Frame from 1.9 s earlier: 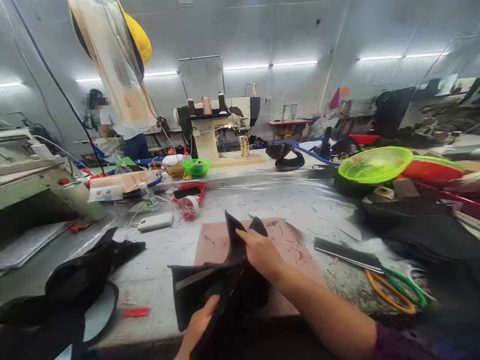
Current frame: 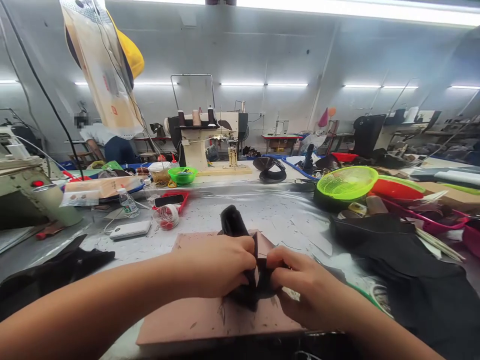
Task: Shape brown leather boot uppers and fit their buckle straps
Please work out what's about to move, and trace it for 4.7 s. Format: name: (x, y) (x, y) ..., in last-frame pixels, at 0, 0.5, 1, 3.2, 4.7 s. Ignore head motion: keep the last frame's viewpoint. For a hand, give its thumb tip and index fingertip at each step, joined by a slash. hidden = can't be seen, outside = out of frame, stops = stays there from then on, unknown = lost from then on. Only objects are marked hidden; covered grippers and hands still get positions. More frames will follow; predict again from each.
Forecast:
dark brown leather boot upper: (247, 268) (244, 272) (233, 273) (222, 293) (265, 277)
left hand: (242, 279)/(242, 281) (239, 280)/(242, 287) (229, 259)/(237, 266) (221, 277)/(216, 284) (253, 281)/(250, 275)
right hand: (288, 291)/(277, 298) (266, 293)/(263, 291) (251, 277)/(253, 281) unknown

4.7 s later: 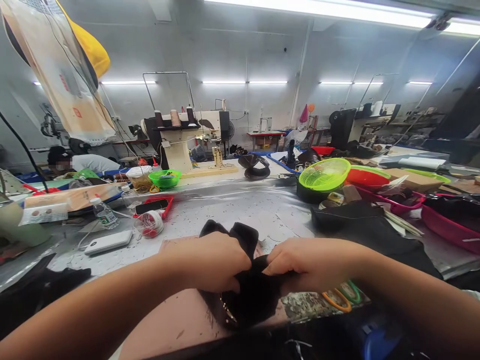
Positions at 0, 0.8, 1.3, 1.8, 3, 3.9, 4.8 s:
dark brown leather boot upper: (244, 280) (226, 311) (225, 310) (224, 316) (217, 311) (211, 304) (212, 298)
left hand: (233, 285)/(230, 280) (230, 280)/(224, 285) (227, 278)/(220, 277) (233, 272)/(224, 270) (215, 250)/(208, 246) (221, 254)/(208, 257) (223, 260)/(211, 242)
right hand: (280, 295)/(276, 300) (277, 295)/(255, 292) (258, 297)/(246, 292) (252, 285)/(243, 279) (239, 258)/(229, 260) (234, 253)/(233, 253) (231, 258)/(228, 260)

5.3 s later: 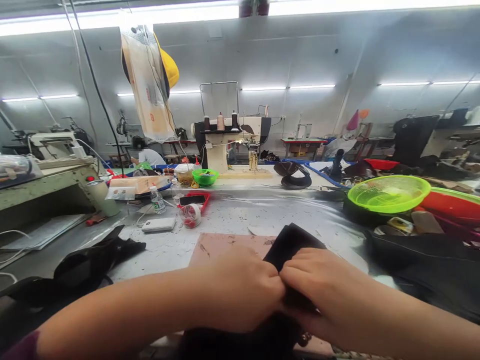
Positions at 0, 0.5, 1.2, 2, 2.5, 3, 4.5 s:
dark brown leather boot upper: (274, 310) (266, 293) (283, 245) (248, 261) (242, 269) (245, 269) (241, 273)
left hand: (269, 306)/(263, 307) (213, 308)/(210, 324) (241, 224)/(239, 228) (230, 281)/(232, 285) unknown
right hand: (288, 300)/(295, 308) (310, 278)/(309, 282) (290, 262)/(292, 252) (277, 257)/(281, 264) (260, 257)/(255, 241) (277, 232)/(274, 229) (266, 283)/(263, 286)

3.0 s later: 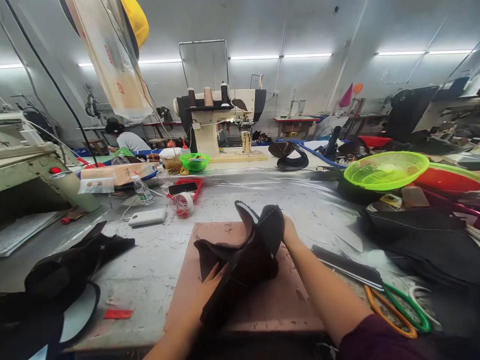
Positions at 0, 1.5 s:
left hand: (229, 297)/(242, 280) (208, 285)/(219, 282)
right hand: (276, 221)/(272, 216) (268, 277)/(265, 280)

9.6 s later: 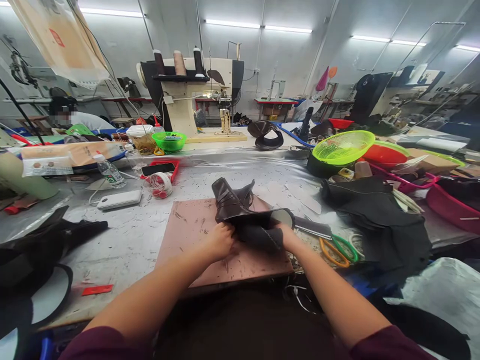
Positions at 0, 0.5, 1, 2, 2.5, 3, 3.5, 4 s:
dark brown leather boot upper: (246, 215) (246, 214) (247, 209) (224, 222) (224, 217) (220, 207) (242, 224) (246, 224)
left hand: (236, 251)/(235, 237) (253, 268)/(250, 237) (260, 268)/(259, 239) (239, 295)/(240, 259) (262, 280)/(258, 251) (252, 257)/(255, 251) (232, 290)/(232, 283) (236, 280)/(248, 260)

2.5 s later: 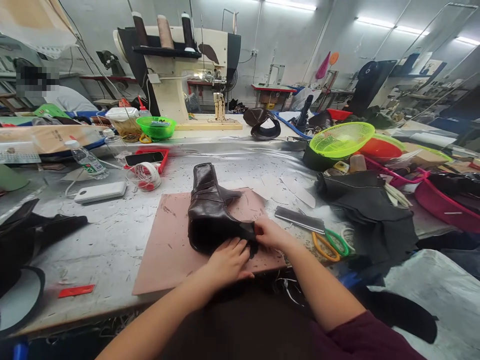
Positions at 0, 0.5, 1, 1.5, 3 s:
dark brown leather boot upper: (215, 213) (210, 203) (233, 221) (237, 220) (239, 219)
left hand: (253, 278)/(249, 248) (243, 255)/(247, 247) (222, 289)/(222, 282) (226, 278)/(239, 258) (251, 282)/(251, 248)
right hand: (260, 236)/(260, 235) (210, 217)/(210, 212) (240, 223)/(242, 208) (241, 246)/(241, 239) (250, 234)/(246, 227)

